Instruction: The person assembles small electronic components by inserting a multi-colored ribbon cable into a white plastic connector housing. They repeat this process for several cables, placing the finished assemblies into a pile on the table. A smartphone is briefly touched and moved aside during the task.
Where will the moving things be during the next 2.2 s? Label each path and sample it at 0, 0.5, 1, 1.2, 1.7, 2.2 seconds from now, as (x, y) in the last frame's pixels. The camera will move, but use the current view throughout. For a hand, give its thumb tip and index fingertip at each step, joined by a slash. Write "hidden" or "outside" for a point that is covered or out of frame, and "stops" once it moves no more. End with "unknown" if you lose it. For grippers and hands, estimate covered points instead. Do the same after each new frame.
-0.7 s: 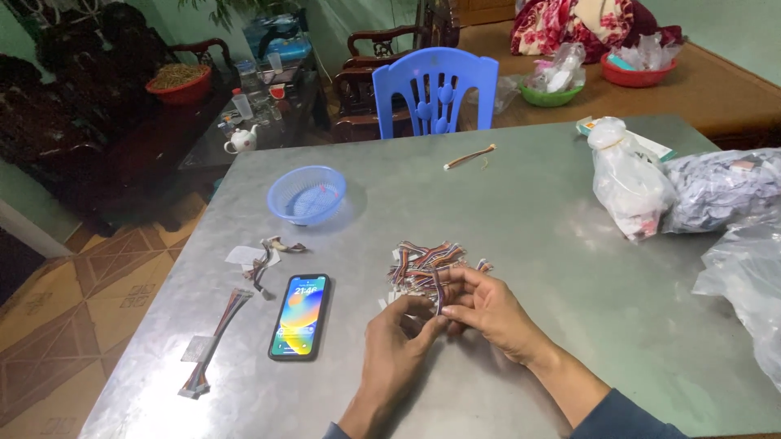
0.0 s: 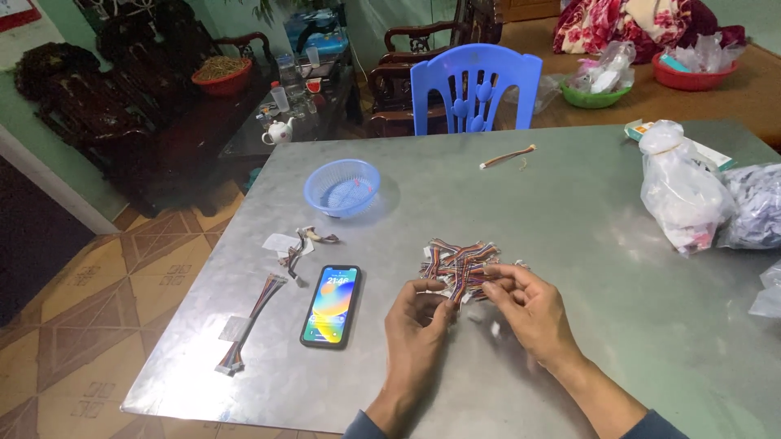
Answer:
multi-colored ribbon cable with white connector: (460, 284) (476, 289) (478, 290) (483, 293) (483, 294) (499, 288)
left hand: (451, 302)/(446, 289) (467, 308)/(454, 293) (474, 317)/(462, 294) (477, 317)/(462, 294) (473, 317)/(469, 289) (481, 341)/(492, 346)
right hand: (487, 287)/(483, 273) (467, 306)/(460, 308) (469, 304)/(480, 317) (473, 298)/(489, 313) (476, 292)/(485, 300) (494, 278)/(494, 280)

